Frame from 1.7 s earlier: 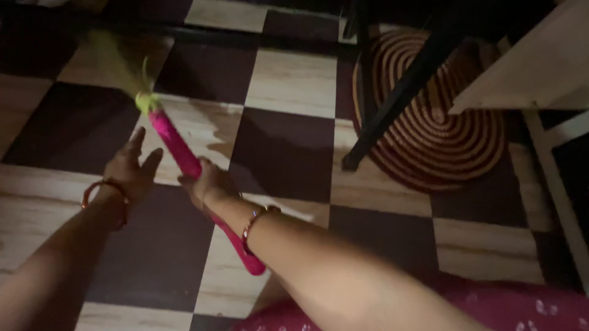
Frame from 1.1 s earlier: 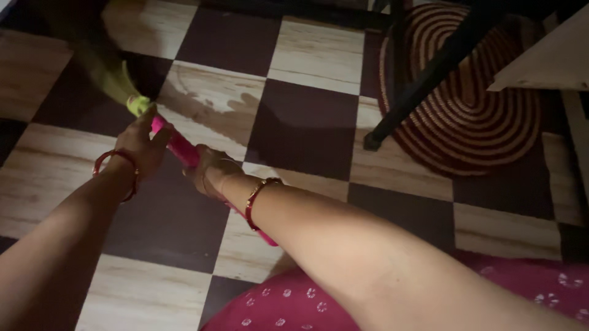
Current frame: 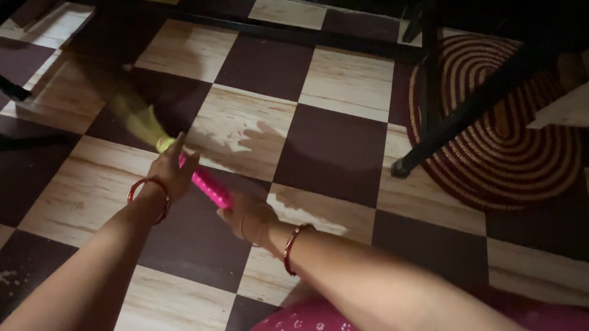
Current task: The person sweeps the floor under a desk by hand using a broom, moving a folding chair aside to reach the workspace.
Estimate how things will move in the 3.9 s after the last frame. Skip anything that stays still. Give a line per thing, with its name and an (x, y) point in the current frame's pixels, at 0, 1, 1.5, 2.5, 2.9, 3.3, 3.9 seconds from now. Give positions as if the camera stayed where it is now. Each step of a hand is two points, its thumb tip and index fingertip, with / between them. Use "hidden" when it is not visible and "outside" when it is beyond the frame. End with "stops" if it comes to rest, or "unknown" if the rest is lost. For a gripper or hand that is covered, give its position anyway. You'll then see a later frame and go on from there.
grass broom with pink handle: (171, 151) (195, 143) (181, 139) (164, 148) (161, 142) (150, 134) (122, 126)
left hand: (197, 155)/(181, 131) (188, 153)/(168, 131) (176, 154)/(158, 131) (162, 147)/(139, 131) (162, 143)/(139, 127) (154, 144)/(131, 124) (149, 147)/(142, 152)
right hand: (219, 211)/(228, 194) (233, 204)/(237, 187) (223, 204)/(229, 183) (205, 200)/(215, 183) (204, 200)/(207, 186) (195, 182)/(203, 170) (147, 173)/(160, 169)

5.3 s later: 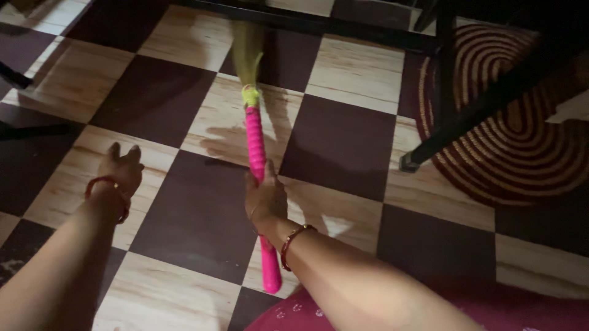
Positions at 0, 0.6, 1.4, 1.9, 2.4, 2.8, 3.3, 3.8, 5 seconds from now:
grass broom with pink handle: (252, 108) (215, 98) (236, 106) (254, 93) (188, 95) (228, 87) (173, 98) (189, 100) (164, 148)
left hand: (139, 145)/(123, 142) (228, 145)/(222, 143) (244, 158)/(246, 164) (243, 168)/(254, 151) (209, 156)/(208, 141) (216, 126)/(219, 129) (209, 139)/(212, 138) (206, 139)/(209, 136) (205, 166)/(204, 169)
right hand: (247, 174)/(264, 159) (225, 172)/(231, 159) (241, 181)/(248, 167) (247, 146)/(250, 143) (224, 145)/(222, 130) (223, 137)/(225, 130) (214, 150)/(214, 138) (214, 150)/(219, 133) (216, 195)/(216, 173)

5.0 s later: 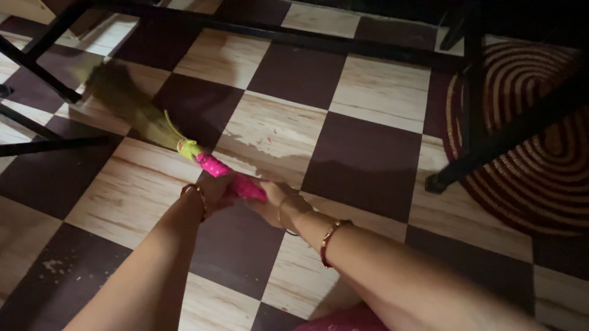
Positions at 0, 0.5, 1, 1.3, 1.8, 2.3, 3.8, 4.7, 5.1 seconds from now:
grass broom with pink handle: (197, 155) (229, 136) (204, 163) (220, 131) (282, 97) (298, 92) (215, 94) (200, 93) (211, 86)
left hand: (233, 173)/(231, 177) (242, 197)/(263, 193) (247, 191)/(243, 196) (250, 177)/(251, 189) (289, 159)/(293, 158) (291, 158)/(293, 150) (241, 135)/(246, 135) (222, 132)/(219, 129) (224, 134)/(220, 126)
right hand: (243, 202)/(243, 181) (257, 192)/(259, 179) (254, 210)/(255, 182) (259, 192)/(259, 175) (294, 160)/(291, 151) (294, 158)/(292, 147) (241, 147)/(244, 138) (224, 139)/(232, 129) (228, 137)/(235, 130)

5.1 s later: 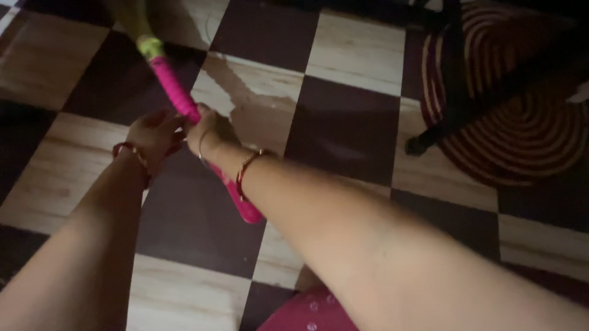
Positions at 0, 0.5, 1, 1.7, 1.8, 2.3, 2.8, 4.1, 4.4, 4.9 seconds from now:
grass broom with pink handle: (156, 60) (154, 103) (181, 99) (194, 107) (190, 116) (182, 103) (170, 132) (204, 91) (219, 99) (192, 91)
left hand: (180, 118)/(173, 108) (180, 128)/(188, 126) (196, 127)/(200, 126) (195, 164)/(214, 152) (200, 165)/(214, 152) (217, 144)/(217, 136) (223, 183)/(224, 182) (222, 174)/(237, 156) (236, 166)/(240, 163) (223, 154)/(226, 156)
right hand: (185, 120)/(192, 113) (195, 149)/(202, 140) (223, 144)/(225, 141) (233, 167)/(228, 152) (234, 170)/(233, 157) (232, 165)/(232, 155) (229, 183)/(224, 175) (234, 170)/(234, 155) (237, 171)/(236, 159) (229, 166)/(226, 154)

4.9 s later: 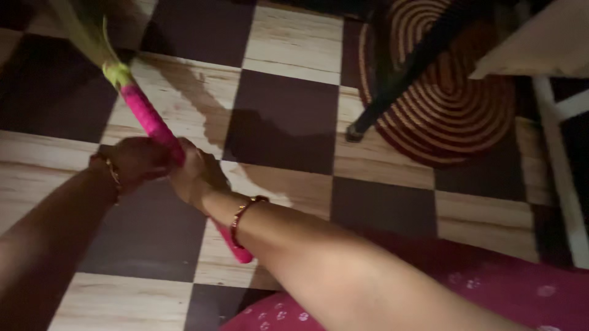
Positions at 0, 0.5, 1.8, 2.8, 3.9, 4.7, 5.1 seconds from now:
grass broom with pink handle: (126, 86) (167, 78) (154, 71) (132, 86) (97, 140) (75, 159) (76, 152)
left hand: (172, 150)/(177, 151) (172, 157)/(180, 146) (185, 131)/(191, 132) (180, 171)/(178, 161) (162, 167)/(171, 174) (151, 167)/(159, 167) (151, 173)/(162, 178)
right hand: (172, 162)/(169, 150) (181, 153)/(186, 148) (193, 150)/(194, 137) (184, 169)/(182, 150) (167, 192)/(170, 160) (157, 201)/(157, 170) (147, 203)/(149, 181)

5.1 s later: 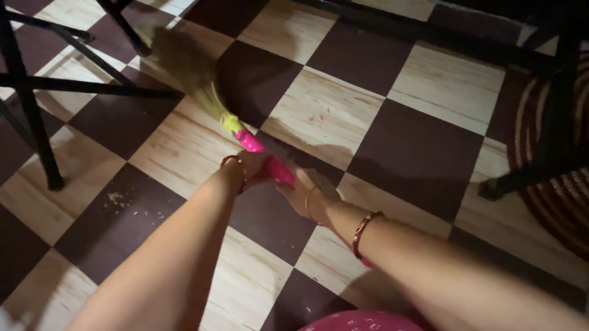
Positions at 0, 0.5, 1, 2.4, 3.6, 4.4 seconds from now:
grass broom with pink handle: (238, 131) (222, 115) (210, 120) (237, 135) (250, 145) (281, 174)
left hand: (274, 163)/(279, 169) (248, 134)/(254, 145) (241, 135)/(246, 145) (281, 150)/(288, 156) (249, 129)/(264, 143) (273, 186)/(279, 167)
right hand: (277, 186)/(280, 169) (270, 158)/(268, 147) (255, 166)/(263, 158) (297, 179)/(297, 162) (279, 162)/(281, 153) (301, 197)/(306, 187)

